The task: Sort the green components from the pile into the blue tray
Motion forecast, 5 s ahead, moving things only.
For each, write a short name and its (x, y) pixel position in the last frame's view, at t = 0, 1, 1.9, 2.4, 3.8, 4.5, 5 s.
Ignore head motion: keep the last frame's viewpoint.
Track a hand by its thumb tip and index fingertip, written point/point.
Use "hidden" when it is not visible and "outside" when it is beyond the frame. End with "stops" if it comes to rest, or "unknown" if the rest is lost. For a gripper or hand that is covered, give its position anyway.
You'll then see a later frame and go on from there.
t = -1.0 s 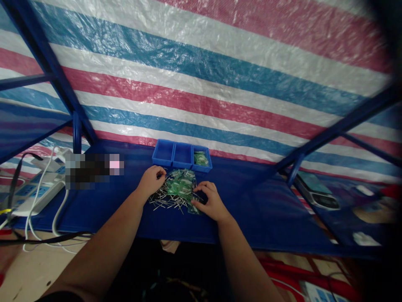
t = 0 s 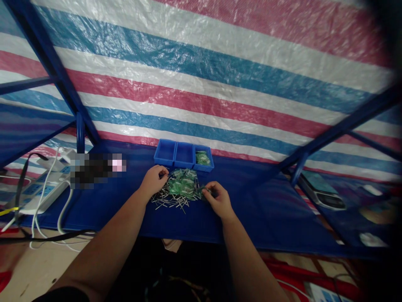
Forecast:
small green component packet: (206, 192) (209, 181) (209, 175) (203, 158) hidden hidden hidden
left hand: (165, 175)/(168, 174) (165, 175)/(168, 175) (165, 176)/(168, 174) (165, 176)/(167, 174) (166, 175)/(168, 175) (175, 176)/(176, 174) (175, 176)/(177, 173)
right hand: (203, 190)/(206, 190) (214, 182)/(214, 179) (213, 178)/(212, 173) (205, 162)/(203, 159) (183, 192)/(183, 178) (191, 177)/(187, 173) (191, 176)/(192, 172)

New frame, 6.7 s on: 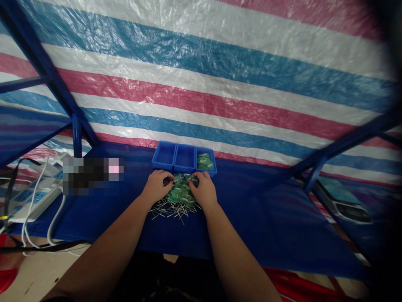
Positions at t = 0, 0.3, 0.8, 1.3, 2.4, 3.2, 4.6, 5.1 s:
small green component packet: (187, 180) (189, 177) (205, 164) (203, 162) (204, 161) (204, 161) hidden hidden
small green component packet: hidden hidden (178, 179) (178, 179) (178, 179) (179, 177) (205, 163) (203, 158)
right hand: (191, 181)/(192, 176) (195, 177)/(194, 175) (207, 169)/(205, 165) (199, 172)/(201, 165) (196, 171)/(200, 163) (196, 172)/(199, 165) (212, 168)/(211, 168) (201, 161)/(201, 161)

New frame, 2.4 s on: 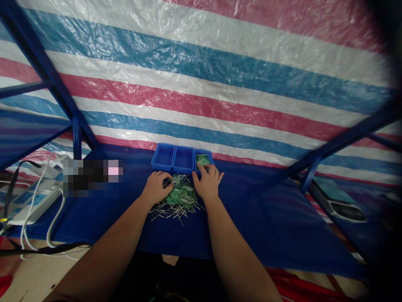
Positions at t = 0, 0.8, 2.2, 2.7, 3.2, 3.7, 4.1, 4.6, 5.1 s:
small green component packet: (177, 180) (177, 178) (203, 164) (202, 160) (201, 161) (201, 161) (201, 161) hidden hidden
small green component packet: hidden hidden hidden hidden (187, 191) (185, 191) (190, 187) (208, 166) (204, 163)
left hand: (172, 183)/(172, 179) (171, 183)/(174, 175) (159, 166)/(162, 166) (160, 166)/(163, 166) stops
right hand: (195, 172)/(198, 164) (195, 173)/(198, 166) (210, 169)/(209, 169) (200, 162)/(199, 162) (192, 177)/(190, 173) (189, 190)/(185, 188) (194, 181)/(192, 181) (211, 165)/(216, 163) (208, 165)/(208, 159)

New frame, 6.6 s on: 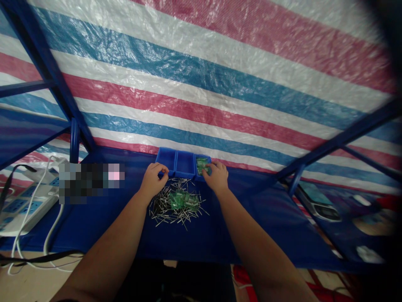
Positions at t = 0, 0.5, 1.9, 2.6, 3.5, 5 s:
right hand: (204, 170)/(206, 166) (197, 166)/(197, 155) (216, 183)/(216, 184) (219, 181)/(217, 184) (216, 182)/(214, 184) (214, 183)/(213, 185)

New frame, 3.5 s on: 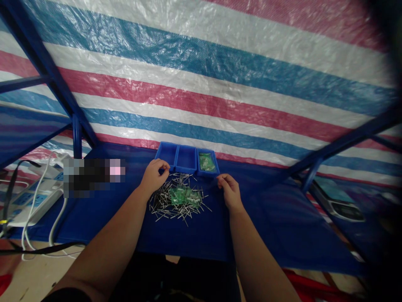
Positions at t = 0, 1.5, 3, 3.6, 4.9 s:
small green component packet: (195, 197) (195, 197) (198, 189) (207, 164) (207, 162)
left hand: (166, 169)/(169, 169) (166, 170)/(169, 169) (167, 170)/(170, 169) (167, 170)/(170, 170) (176, 176)/(179, 177)
right hand: (219, 177)/(218, 179) (217, 178)/(216, 180) (203, 184)/(203, 179) (209, 171)/(210, 164) (183, 198)/(180, 185)

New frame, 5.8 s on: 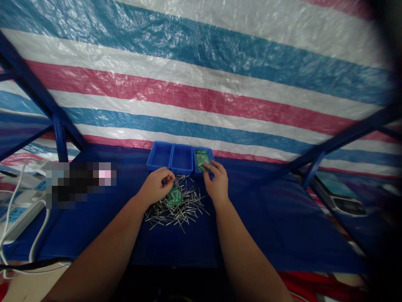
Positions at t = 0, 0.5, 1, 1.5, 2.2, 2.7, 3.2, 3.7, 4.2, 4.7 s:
left hand: (171, 180)/(174, 180) (171, 180)/(174, 181) (171, 191)/(177, 187) (176, 201)/(178, 190) stops
right hand: (207, 169)/(204, 163) (203, 168)/(203, 166) (203, 166)/(205, 163) (205, 167)/(206, 164) (208, 171)/(219, 153) (216, 169)/(222, 152) (218, 176)/(212, 179) (218, 179)/(214, 181) stops

